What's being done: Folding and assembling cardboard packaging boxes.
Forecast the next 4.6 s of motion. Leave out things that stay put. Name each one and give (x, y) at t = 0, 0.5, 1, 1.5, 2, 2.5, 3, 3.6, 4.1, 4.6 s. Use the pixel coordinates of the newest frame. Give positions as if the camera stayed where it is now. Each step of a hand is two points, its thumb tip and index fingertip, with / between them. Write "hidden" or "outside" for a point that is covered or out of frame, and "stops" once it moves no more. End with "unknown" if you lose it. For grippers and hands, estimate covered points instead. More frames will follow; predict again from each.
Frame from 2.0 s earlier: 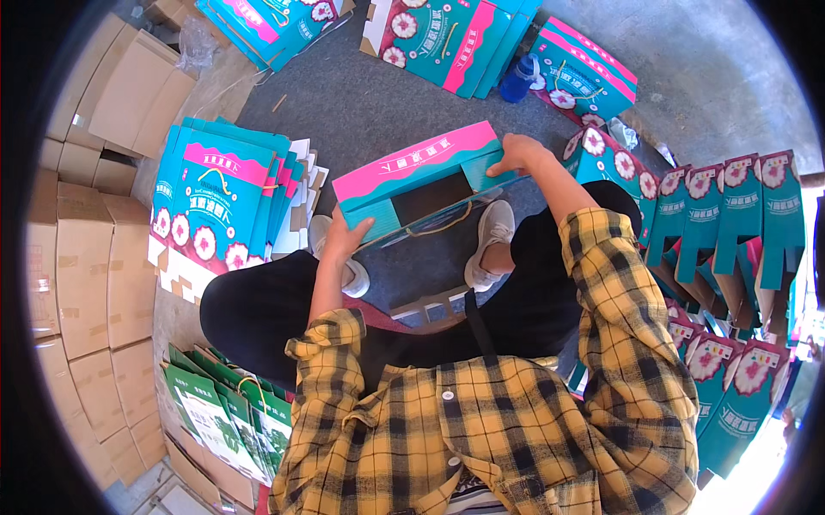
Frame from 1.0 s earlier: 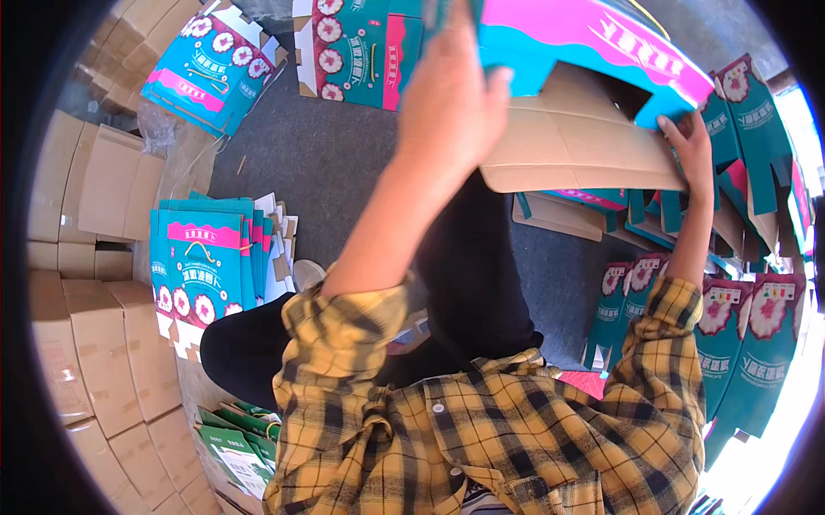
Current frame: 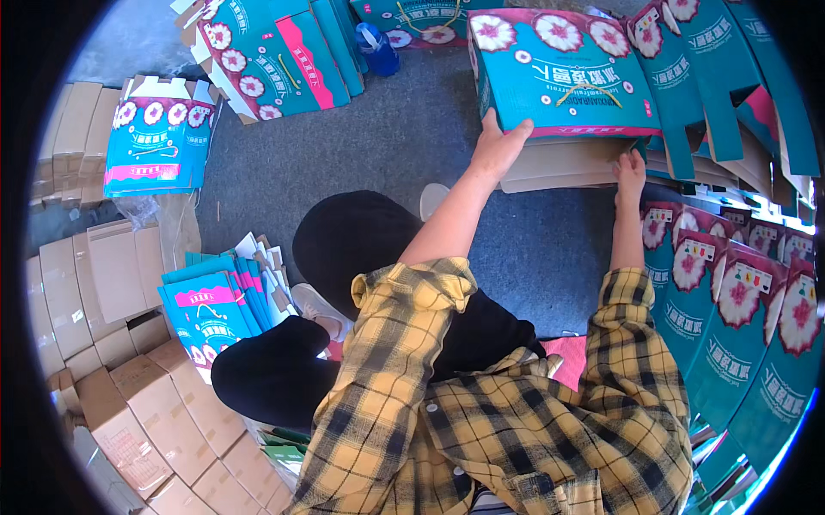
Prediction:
teal and pink gift box: (565, 88) (546, 73) stops
teal and pink gift box: (209, 324) (209, 324) (209, 324) (209, 324) (239, 325) (209, 340) (190, 310) (343, 205) (353, 206) (328, 201)
left hand: (528, 120)/(493, 110) (574, 204)/(560, 128) (247, 351)/(223, 344) (270, 349)/(279, 335) (272, 364)/(285, 348) (221, 374)/(222, 365) (228, 380)/(215, 368) (404, 303)/(369, 268) (319, 258)/(309, 237) (235, 285)/(247, 255)
right hand: (624, 150)/(633, 146) (526, 264)/(522, 259) (484, 185)/(479, 190) (361, 223)/(356, 208) (371, 215)/(365, 198) (381, 204)/(375, 188) (372, 208)/(356, 176) (319, 159)/(331, 168) (334, 181)/(331, 180) (310, 188)/(304, 188)

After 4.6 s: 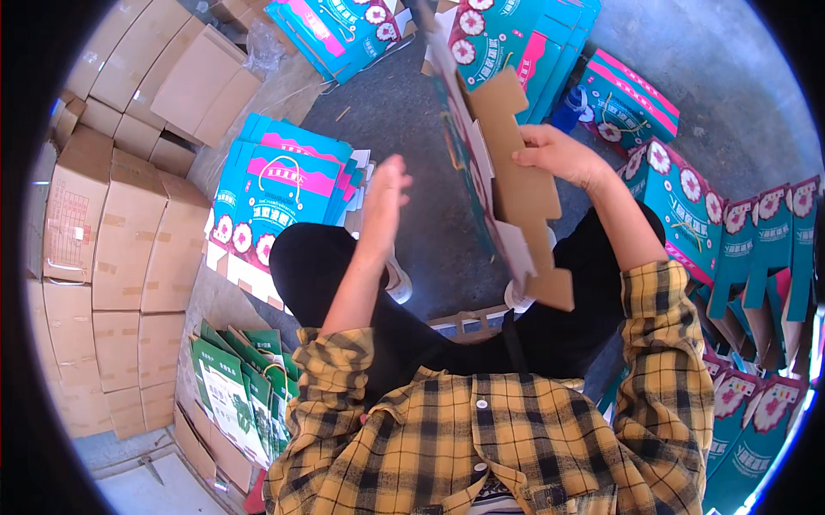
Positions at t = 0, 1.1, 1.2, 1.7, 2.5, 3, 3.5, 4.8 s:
teal and pink gift box: (496, 174) (474, 196) (471, 198) (501, 167) (506, 180) (505, 179) (499, 179) (483, 176)
left hand: (386, 163)/(395, 156) (446, 212)/(443, 192) (443, 212)/(440, 190) (440, 232)/(445, 188) (476, 265)/(482, 204) (476, 256)/(477, 210) (466, 255)/(470, 226) (464, 261)/(473, 234)
right hand: (513, 152)/(502, 149) (493, 158)/(511, 104) (492, 168)/(505, 140) (541, 113)/(535, 113) (544, 119)/(540, 120) (541, 119)/(538, 119) (540, 120)/(535, 119) (563, 75)/(550, 91)

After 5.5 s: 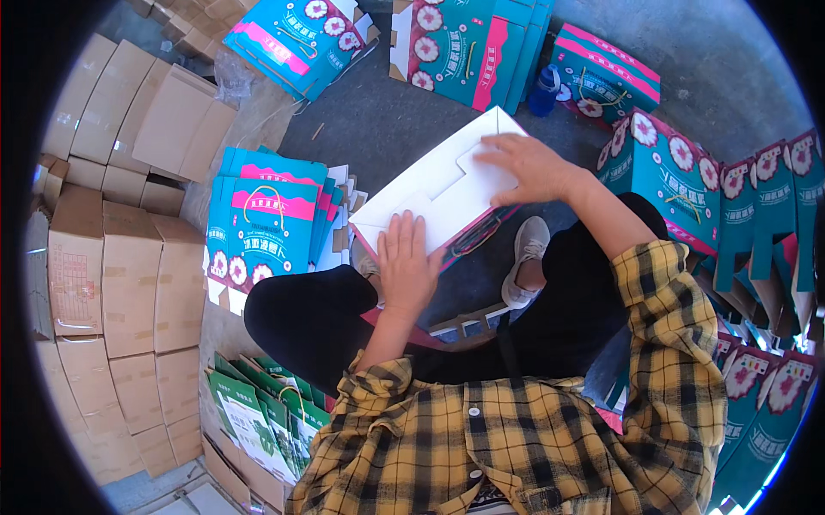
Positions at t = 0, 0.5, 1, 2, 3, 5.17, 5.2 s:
teal and pink gift box: (445, 187) (446, 191) (453, 196) (438, 183) (447, 197) (458, 199) (459, 198)
left hand: (432, 245)/(413, 215) (443, 251)/(425, 221) (343, 215)/(368, 219) (327, 224)/(347, 209) (398, 218)/(389, 217) (398, 235)/(389, 221) (396, 237)/(387, 222)
right hand: (501, 196)/(480, 147) (506, 206)/(487, 179) (522, 103)/(526, 121) (529, 117)/(516, 120) (504, 161)/(503, 158) (494, 119)/(502, 107) (492, 121)/(502, 108)

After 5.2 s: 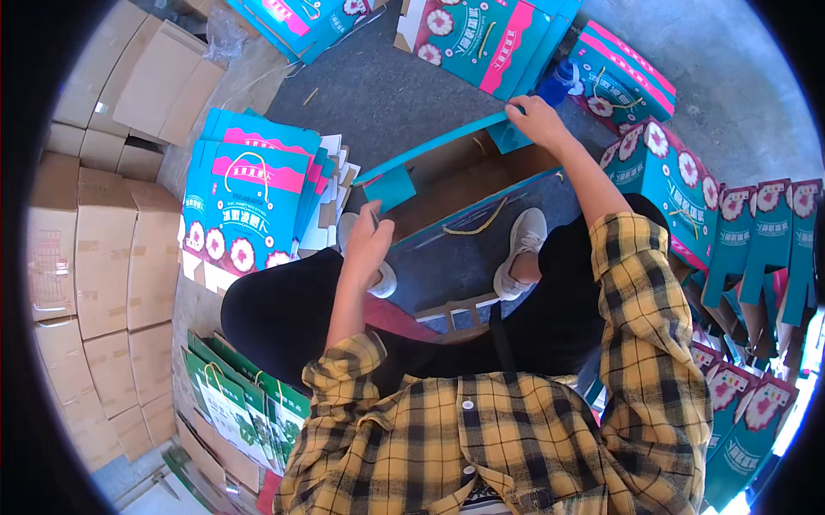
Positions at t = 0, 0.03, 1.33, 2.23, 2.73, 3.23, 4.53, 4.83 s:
teal and pink gift box: (458, 183) (458, 182) (450, 186) (452, 187) (452, 185) (465, 170) (690, 184) (697, 186)
left hand: (390, 216)/(381, 198) (388, 217)/(379, 199) (399, 208)/(375, 187) (404, 221)/(378, 206) (403, 218)/(384, 210) (398, 199)/(381, 192) (662, 188)/(626, 161) (673, 195)/(636, 165)
right hand: (504, 104)/(514, 91) (503, 106)/(513, 93) (506, 163)/(488, 130) (503, 121)/(506, 98) (526, 176)/(545, 165) (533, 153)/(547, 146) (696, 258)/(703, 263) (690, 274)/(698, 271)

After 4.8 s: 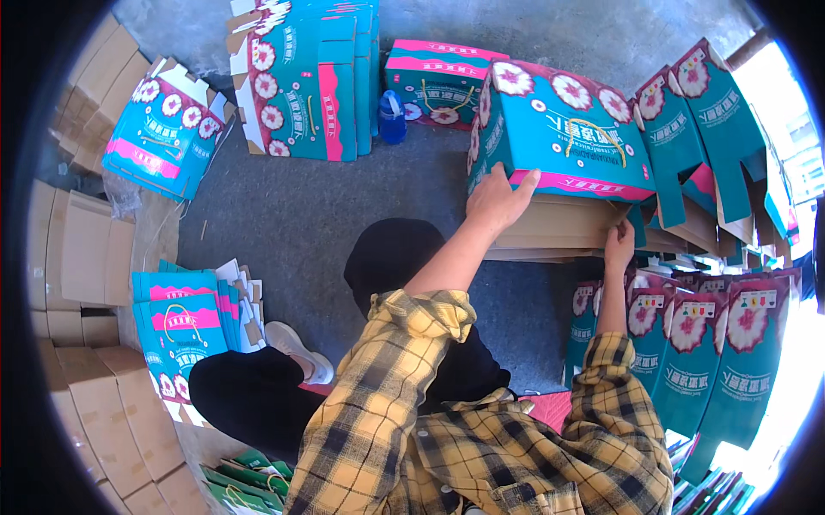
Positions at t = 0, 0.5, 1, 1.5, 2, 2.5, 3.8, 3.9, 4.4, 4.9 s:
teal and pink gift box: (565, 142) (528, 147) stops
teal and pink gift box: (183, 348) (183, 348) (183, 348) (194, 375) (154, 390) (163, 257) (270, 246) (277, 277) (286, 284) (290, 234)
left hand: (534, 171)/(489, 160) (473, 312)/(476, 262) (255, 388)/(258, 386) (247, 396)/(256, 387) (182, 405)/(182, 397) (250, 330)/(235, 310) (194, 297)/(157, 280) (219, 308)/(200, 280) (283, 298)/(282, 270) (279, 251)/(288, 243)
right hand: (611, 221)/(619, 213) (526, 225)/(520, 213) (382, 230)/(373, 213) (380, 227)/(372, 210) (385, 222)/(380, 204) (290, 160)/(286, 177) (282, 193)/(271, 192) (280, 201)/(267, 205) (274, 201)/(250, 203) (297, 224)/(313, 166)

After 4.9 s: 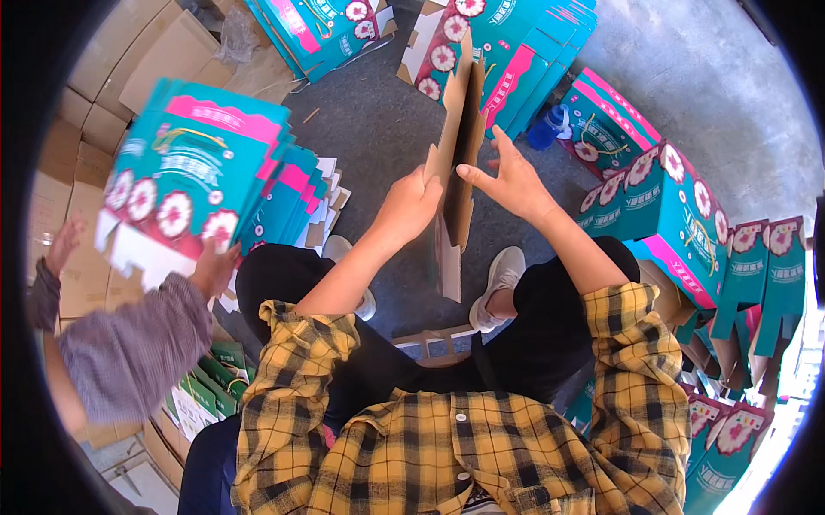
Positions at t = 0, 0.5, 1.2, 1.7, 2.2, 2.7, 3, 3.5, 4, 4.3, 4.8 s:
teal and pink gift box: (456, 167) (465, 170) (470, 180) (478, 179) (483, 165) (492, 174) (491, 174) (494, 166) (494, 167) (488, 167) (483, 159)
left hand: (434, 175)/(438, 174) (435, 178)/(437, 172) (464, 190)/(441, 158) (473, 197)/(447, 156) (414, 202)/(423, 157) (427, 230)/(446, 177) (430, 235)/(444, 179) (431, 218)/(457, 175) (424, 222)/(463, 196) (411, 228)/(443, 209) (445, 225)/(438, 194)
right hand: (466, 164)/(499, 127) (476, 170)/(465, 155) (480, 166)/(471, 158) (477, 164)/(470, 168) (522, 137)/(515, 142) (528, 138)/(522, 145) (531, 137)/(526, 144) (544, 121)/(557, 93) (541, 105)/(545, 77) (544, 101)/(550, 70) (542, 118)/(542, 99)

